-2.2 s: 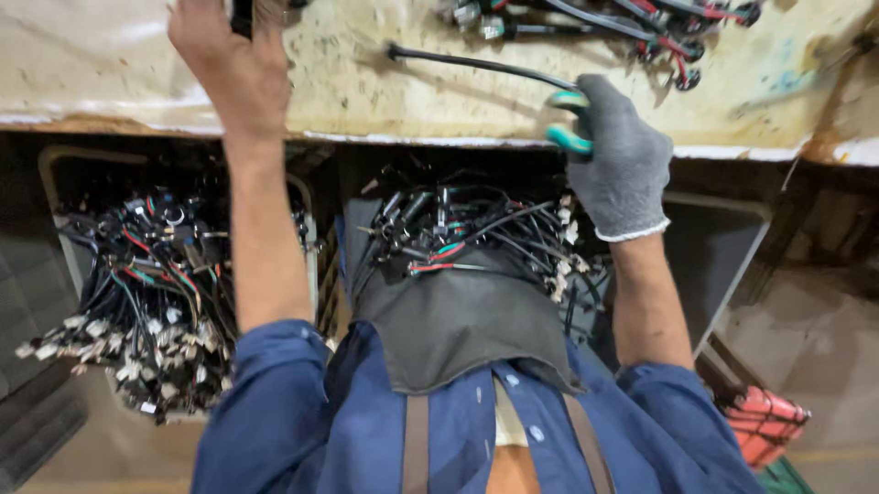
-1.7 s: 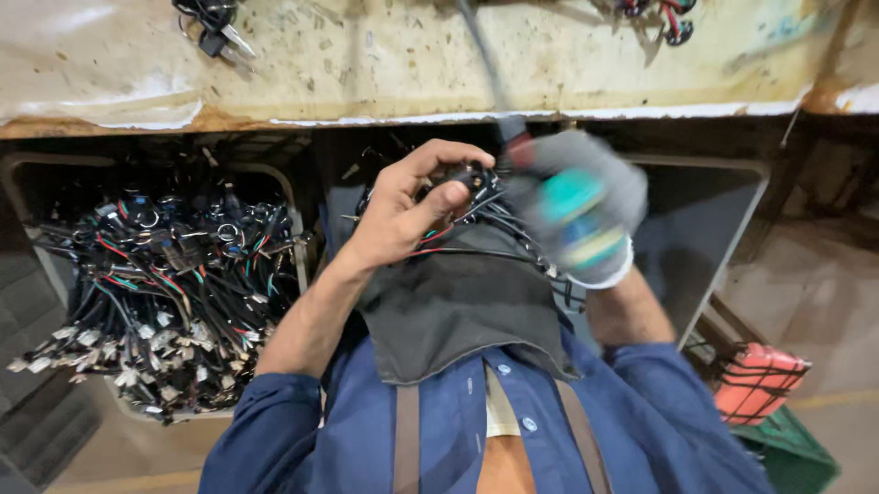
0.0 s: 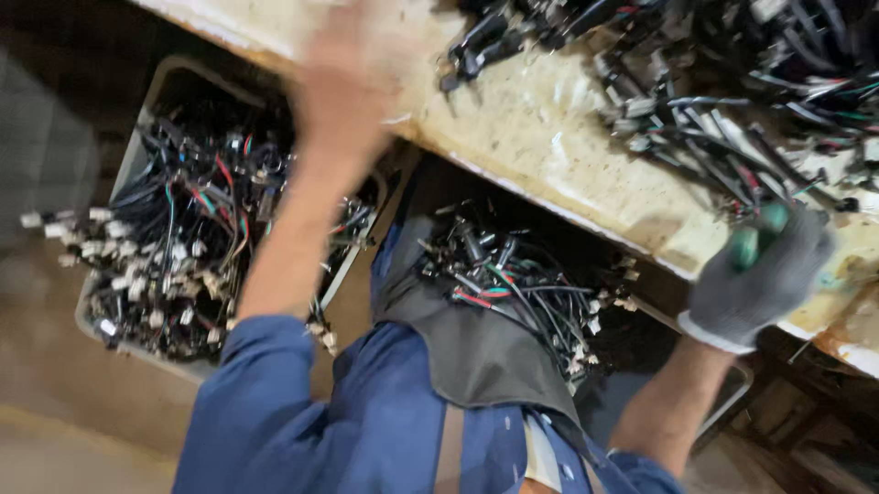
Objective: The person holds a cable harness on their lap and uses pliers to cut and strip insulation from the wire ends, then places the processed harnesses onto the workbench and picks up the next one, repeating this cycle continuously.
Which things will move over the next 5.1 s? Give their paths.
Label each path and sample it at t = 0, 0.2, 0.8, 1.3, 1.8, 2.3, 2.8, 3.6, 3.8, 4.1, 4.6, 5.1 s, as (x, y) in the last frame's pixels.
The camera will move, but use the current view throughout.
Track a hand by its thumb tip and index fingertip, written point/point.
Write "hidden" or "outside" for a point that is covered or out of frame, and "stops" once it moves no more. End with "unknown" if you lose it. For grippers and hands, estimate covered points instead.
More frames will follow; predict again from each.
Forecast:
teal-handled pliers: (757, 236) (761, 181) (653, 227) (697, 264) (677, 261) (592, 340) (737, 332) (744, 217) (772, 256) (751, 274) (732, 320) (676, 246)
black key switch: (483, 52) (493, 35) (484, 73) (515, 271) (522, 257) (547, 280) (541, 285) hidden hidden hidden hidden hidden
black cable harness: hidden hidden (658, 152) (672, 177) (669, 183) (632, 192) (629, 223) hidden hidden hidden hidden hidden
black cable harness: hidden hidden (694, 160) (736, 177) (757, 196) (694, 209) (711, 226) (693, 194) (718, 201) stops
black key switch: hidden hidden hidden hidden hidden hidden hidden hidden hidden (526, 78) (542, 274) (574, 256)
right hand: (754, 218)/(766, 203) (768, 199)/(777, 175) (679, 241)/(688, 221) (701, 266)/(726, 258) (683, 276)/(712, 258) (588, 306)/(592, 296) (647, 276)/(649, 264) (757, 226)/(773, 212) (755, 255)/(767, 251) (755, 264)/(785, 255) (725, 287)/(757, 281) (671, 256)/(706, 258)

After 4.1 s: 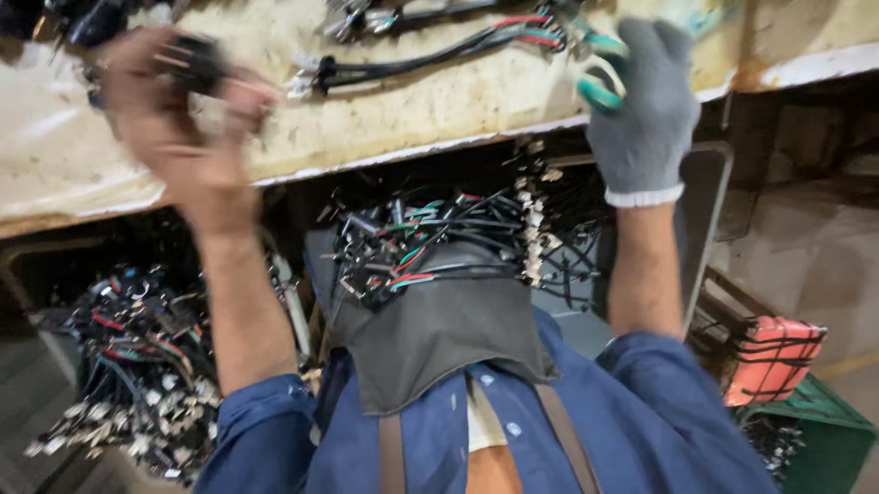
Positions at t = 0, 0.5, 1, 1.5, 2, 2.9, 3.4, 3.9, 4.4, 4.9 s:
teal-handled pliers: (602, 71) (615, 132) (530, 90) (511, 214) (487, 280) (520, 57) (517, 93) (527, 103) (467, 279) (472, 215)
black cable harness: (433, 60) (433, 60) (433, 60) (433, 60) (433, 60) (433, 60) (415, 90) (420, 83) (317, 172) (326, 208)
black key switch: (192, 65) (399, 223) (406, 190) (427, 225) (420, 242) (367, 225) hidden hidden hidden hidden
black cable harness: hidden (504, 24) (515, 41) (413, 121) (397, 141) (481, 267) hidden hidden hidden hidden
left hand: (250, 84)/(193, 54) (414, 231)/(420, 204) (412, 208)/(426, 185) (448, 228)/(445, 194) (434, 245)/(442, 222) (415, 267)/(418, 216) unknown
right hand: (602, 57)/(616, 29) (590, 101)/(609, 77) (535, 102)/(562, 83) (454, 228)/(460, 212) (456, 273)/(450, 246) (506, 32)/(509, 24) (526, 92)/(543, 83) (522, 101)/(538, 76) (462, 247)/(450, 218) (446, 219)/(438, 200)

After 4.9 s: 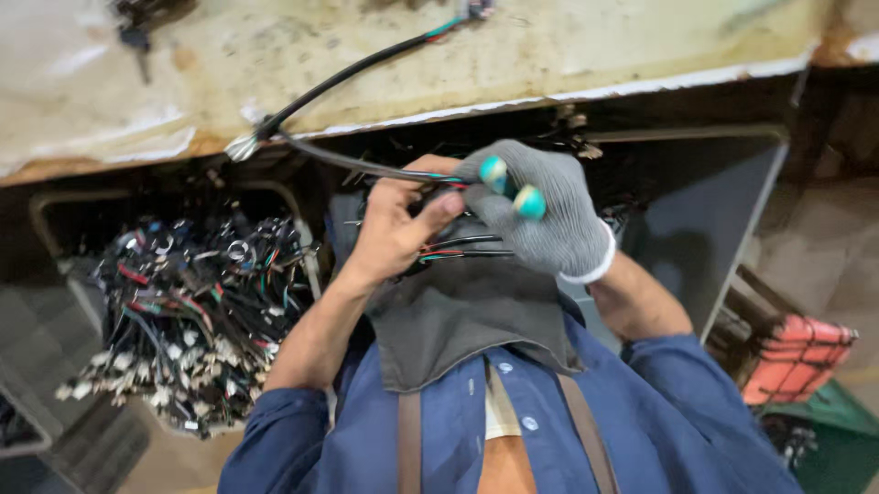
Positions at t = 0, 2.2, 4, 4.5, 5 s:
teal-handled pliers: (511, 187) (549, 40) (615, 47) (647, 59) (655, 66)
black cable harness: (350, 71) outside hidden hidden hidden
left hand: (458, 203)/(467, 182) (249, 24)/outside unknown
right hand: (483, 190)/(476, 169) (551, 49)/(572, 12) (610, 53)/(637, 41) (627, 65)/(639, 55) (632, 57)/(643, 54)

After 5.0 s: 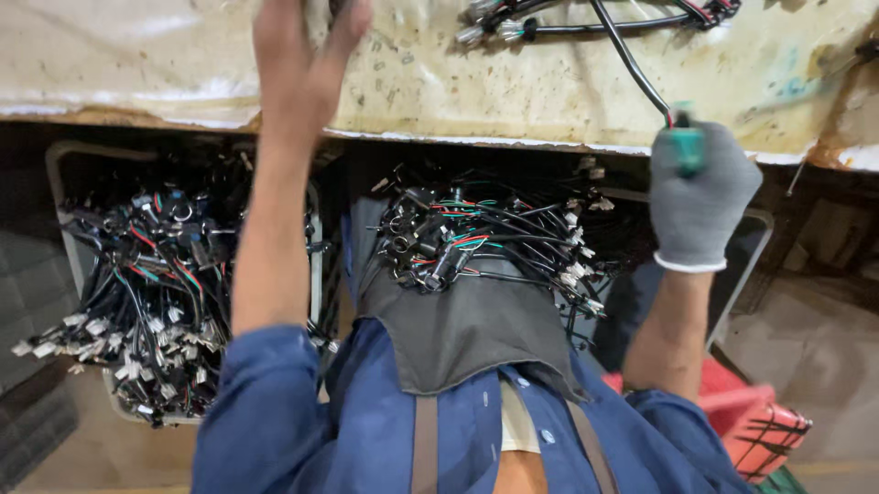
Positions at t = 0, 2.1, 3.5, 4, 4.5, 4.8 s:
teal-handled pliers: (685, 143) (626, 101) (706, 242) (693, 66) (637, 120) (587, 143)
black cable harness: hidden (548, 13) (415, 164) (515, 244) hidden hidden
black cable harness: hidden hidden hidden hidden (579, 19) (519, 54)
black key switch: hidden hidden hidden hidden outside (470, 195)
right hand: (667, 131)/(676, 131) (618, 93)/(643, 78) (610, 235)/(605, 242) (690, 78)/(709, 60) (618, 128)/(634, 122) (582, 139)/(601, 131)

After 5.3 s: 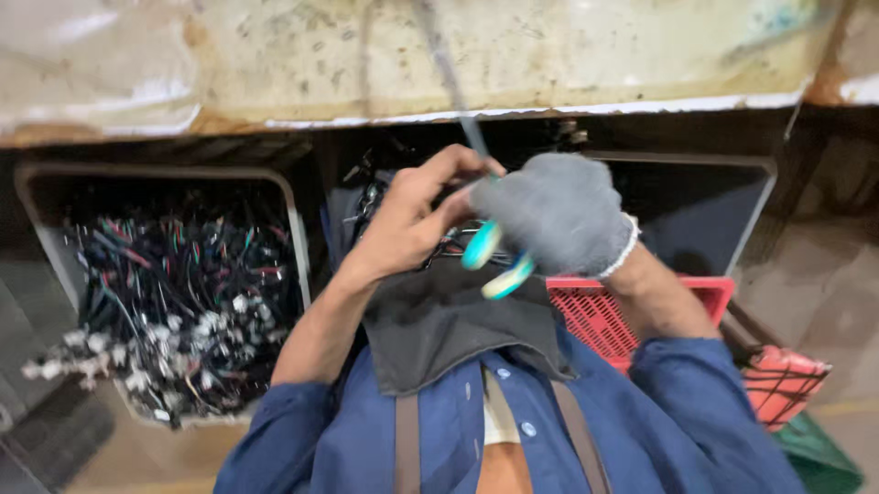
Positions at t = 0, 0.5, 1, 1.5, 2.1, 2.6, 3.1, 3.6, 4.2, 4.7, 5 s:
teal-handled pliers: (496, 261) (746, 217) outside (566, 93) (539, 88) (548, 283) (706, 248) (524, 36) (563, 54) (596, 64) (572, 72)
black cable harness: (450, 82) (362, 134) (531, 256) hidden hidden hidden hidden hidden hidden hidden hidden
black key switch: (456, 192) (446, 207) hidden hidden hidden hidden hidden hidden hidden hidden hidden
black key switch: hidden hidden hidden outside (251, 15) (456, 204) (457, 227) hidden hidden hidden hidden
black cable harness: hidden hidden hidden hidden (455, 2) (418, 110) (389, 155) (496, 250) hidden hidden hidden
black key switch: hidden hidden hidden hidden hidden hidden hidden hidden outside (309, 37) (385, 95)
black cable harness: hidden hidden hidden hidden hidden hidden hidden hidden outside (480, 3) (466, 21)
left hand: (474, 195)/(487, 173) (462, 218)/(470, 191) (441, 245)/(458, 188) outside (295, 39)/(255, 3) (464, 212)/(478, 190) (474, 232)/(481, 206) (437, 252)/(442, 200) outside unknown
right hand: (513, 186)/(501, 158) (549, 192)/(562, 175) outside (581, 43)/outside (546, 89)/(563, 68) (516, 219)/(531, 220) (510, 215)/(522, 195) (539, 66)/(539, 10) (477, 33)/(497, 12) (602, 62)/(619, 36) (586, 74)/(611, 62)

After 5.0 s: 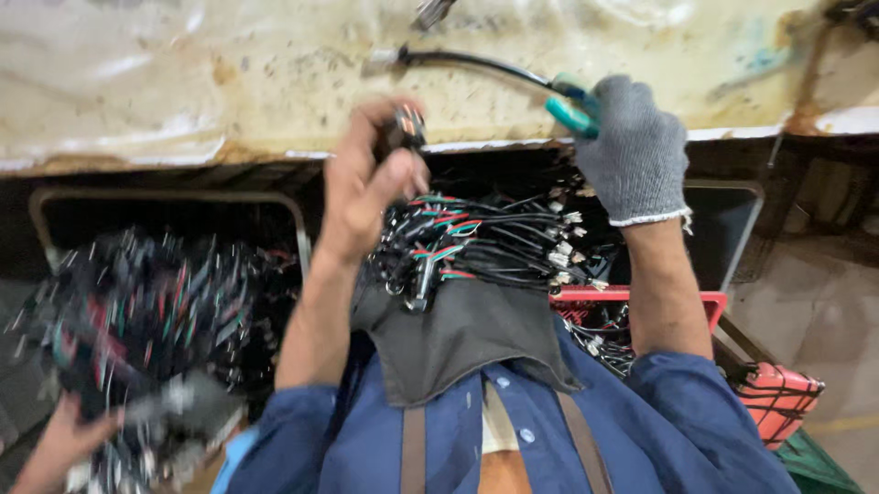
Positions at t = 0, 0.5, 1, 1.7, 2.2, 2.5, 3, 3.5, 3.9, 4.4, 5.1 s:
teal-handled pliers: (571, 107) (484, 263) (537, 187) (694, 237) (699, 41) (594, 3) outside (530, 40) (587, 97) (657, 71) (685, 246)
black key switch: (404, 130) (440, 224) (457, 218) (461, 251) (421, 268) (422, 270) (422, 270) (422, 270) (422, 270) hidden hidden
black cable harness: (474, 62) (506, 117) (410, 106) (413, 162) (519, 276) (516, 266) (516, 266) (516, 266) hidden hidden hidden
black key switch: hidden hidden hidden hidden hidden hidden hidden (186, 16) (333, 170) (453, 217) (467, 248)
black cable harness: hidden hidden hidden hidden hidden hidden hidden hidden outside (626, 34) (422, 189)
left hand: (400, 164)/(394, 129) (469, 232)/(475, 187) (473, 231)/(473, 195) (475, 270)/(483, 233) (441, 264)/(460, 194) (277, 43)/outside (185, 29)/outside (200, 22)/outside (311, 149)/(346, 141) (459, 234)/(472, 206) (479, 252)/(484, 223)
right hand: (584, 109)/(607, 99) (489, 223)/(488, 210) (487, 212)/(484, 200) (555, 208)/(554, 198) (669, 36)/(665, 18) outside outside unknown

